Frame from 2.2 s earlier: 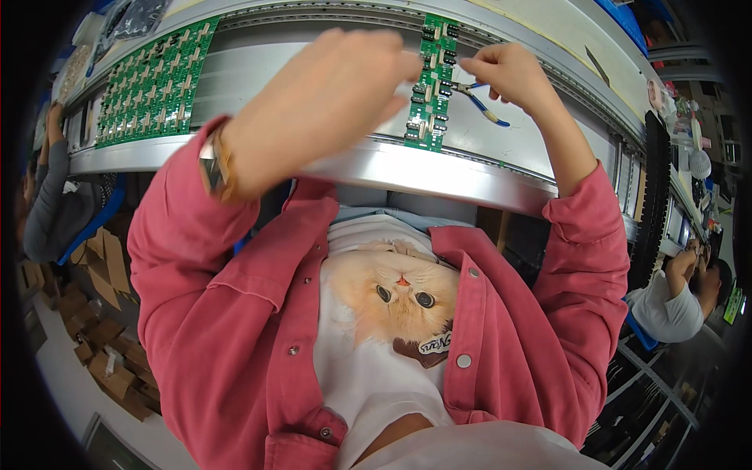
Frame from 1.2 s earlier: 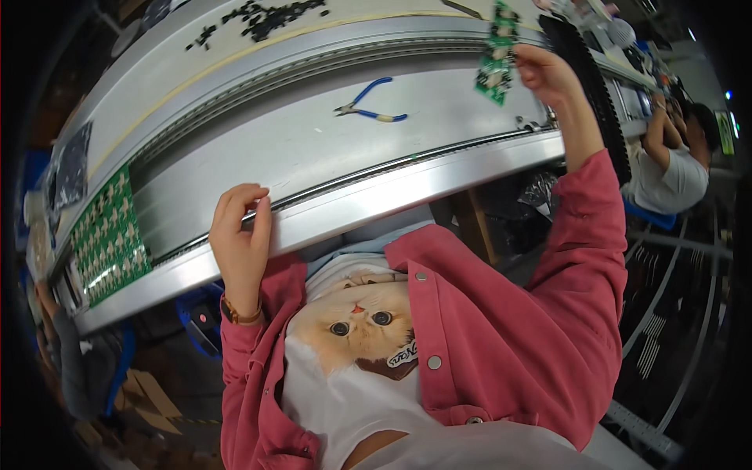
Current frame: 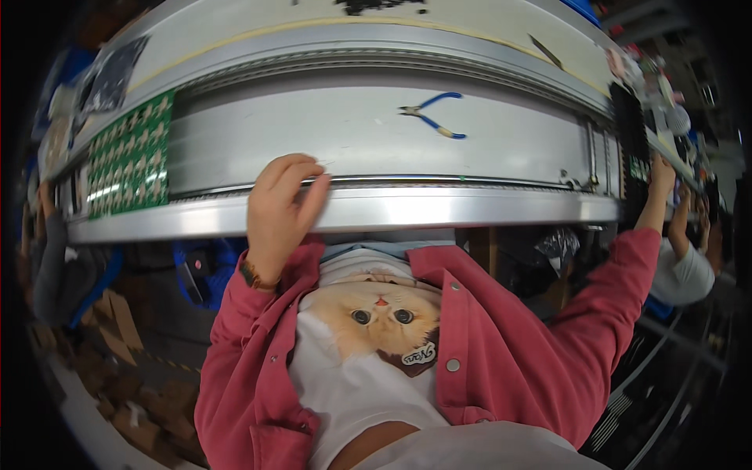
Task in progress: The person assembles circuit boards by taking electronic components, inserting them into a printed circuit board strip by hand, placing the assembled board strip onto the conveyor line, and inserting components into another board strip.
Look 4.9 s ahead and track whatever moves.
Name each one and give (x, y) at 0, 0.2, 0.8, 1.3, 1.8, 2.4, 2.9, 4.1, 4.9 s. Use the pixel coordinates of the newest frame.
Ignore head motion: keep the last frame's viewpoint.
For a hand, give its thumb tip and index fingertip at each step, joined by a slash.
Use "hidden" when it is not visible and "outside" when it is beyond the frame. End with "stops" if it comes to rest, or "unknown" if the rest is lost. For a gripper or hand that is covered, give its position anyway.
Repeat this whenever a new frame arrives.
green circuit board strip: (159, 149) (159, 149) (160, 154) (189, 146) (363, 123) (372, 117) stops
left hand: (321, 183)/(319, 174) (326, 190)/(320, 179) (312, 224)/(308, 200) (315, 241)/(313, 212) (283, 1)/outside outside (331, 54)/(338, 48) (349, 173)/(352, 158) (349, 177)/(354, 162)
right hand: (652, 153)/(649, 160) (532, 60)/(528, 62) (184, 142)/(185, 147) (217, 124)/(219, 133) (392, 105)/(392, 118) (398, 102)/(399, 114) (433, 9)/(439, 6) (408, 158)/(400, 146) (407, 164)/(395, 152)

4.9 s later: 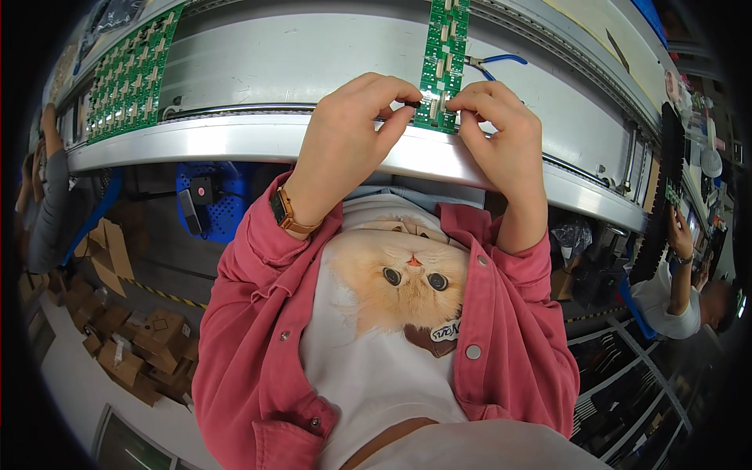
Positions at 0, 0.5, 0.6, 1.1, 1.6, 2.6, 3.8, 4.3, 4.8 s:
left hand: (402, 116)/(412, 101) (400, 111)/(411, 97) (397, 109)/(410, 95) (406, 109)/(419, 101) (407, 111)/(417, 105) (407, 91)/(420, 76) outside outside (431, 78)/(441, 66)
right hand: (466, 118)/(456, 102) outside outside outside outside outside (463, 97)/(450, 84) (463, 91)/(453, 86) outside

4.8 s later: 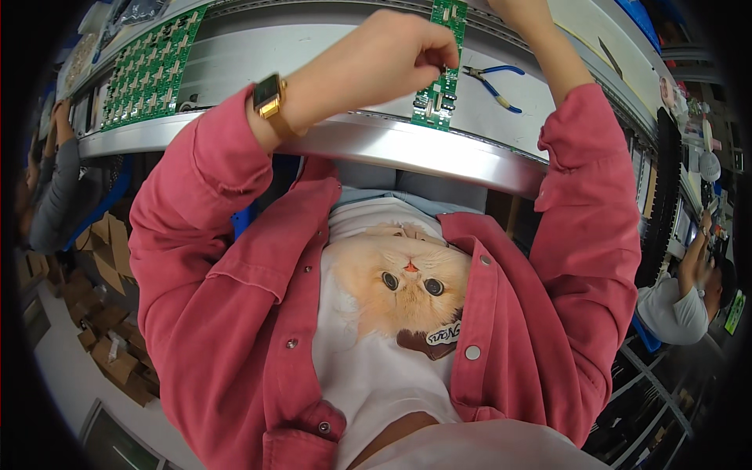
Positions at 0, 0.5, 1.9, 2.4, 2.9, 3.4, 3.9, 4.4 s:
small black capacitor: (443, 69) (423, 111) hidden hidden hidden (421, 102) stops
small black capacitor: hidden hidden hidden (475, 72) (467, 74) (460, 76) (454, 78) (453, 70)
left hand: (434, 80)/(444, 69) (410, 111)/(419, 107) (408, 117)/(416, 110) (404, 117)/(414, 111) (402, 117)/(413, 110) outside outside outside
right hand: outside outside (477, 2)/outside (495, 93)/(481, 82) (470, 136)/(459, 124) (475, 135)/(463, 122) (472, 83)/(460, 68) (467, 73)/(457, 64)

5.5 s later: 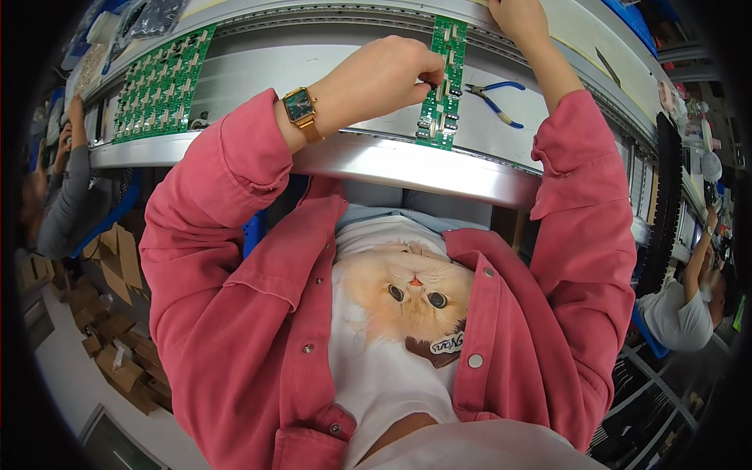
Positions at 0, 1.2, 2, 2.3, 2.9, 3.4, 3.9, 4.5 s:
small black capacitor: hidden (459, 43) (456, 85) stops
small black capacitor: hidden hidden hidden hidden (435, 75) (429, 100) stops
small black capacitor: hidden hidden hidden hidden hidden hidden (460, 21) (463, 53)
left hand: (421, 84)/(424, 83) outside outside outside (429, 76)/(433, 69) (419, 99)/(422, 93) (423, 96)/(425, 90) outside
right hand: (501, 8)/(498, 3) (471, 57)/(458, 48) (468, 85)/(461, 80) (468, 85)/(462, 81) (510, 12)/(511, 8) (495, 6)/(492, 5) (469, 18)/(461, 16) (472, 61)/(462, 56)

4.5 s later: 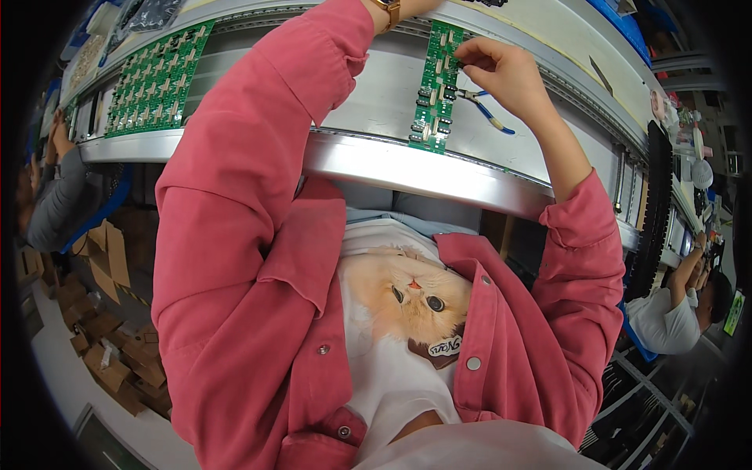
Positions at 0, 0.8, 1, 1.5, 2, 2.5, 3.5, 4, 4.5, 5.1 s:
small black capacitor: hidden hidden hidden hidden hidden hidden (463, 44) (455, 56) stops
left hand: outside outside outside (422, 57)/(429, 52) (422, 61)/(424, 58) (423, 60)/(422, 59) outside outside outside (421, 43)/(427, 38)
right hand: (466, 67)/(457, 62) (464, 68)/(454, 63) (472, 40)/(462, 31) (479, 5)/(482, 1) (481, 9)/(483, 10) (482, 4)/(482, 4) (470, 53)/(460, 42) (464, 57)/(454, 51) (466, 62)/(458, 58) (464, 0)/outside

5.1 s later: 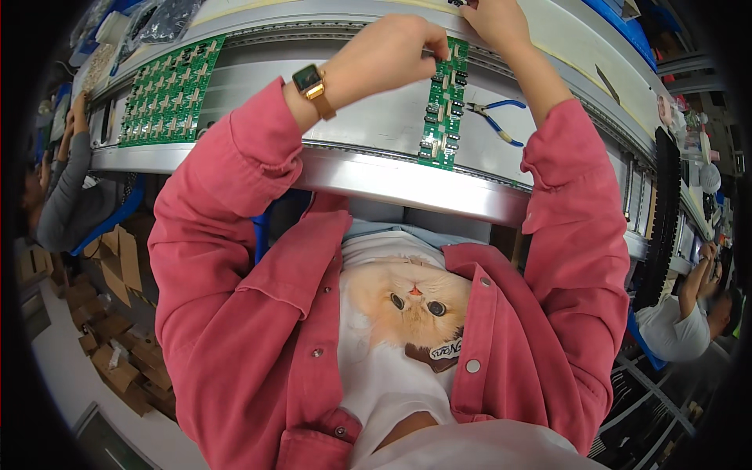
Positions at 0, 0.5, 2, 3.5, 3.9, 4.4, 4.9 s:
small black capacitor: (437, 60) (435, 86) stops
left hand: (430, 58)/(435, 53) (425, 86)/(428, 82) (443, 2)/(435, 3) (432, 51)/(435, 47) (433, 52)/(434, 48) outside outside
right hand: (471, 13)/(470, 9) (478, 16)/(479, 11) (476, 57)/(464, 52) outside (471, 3)/(463, 2) (474, 45)/(463, 33) (468, 49)/(459, 46)

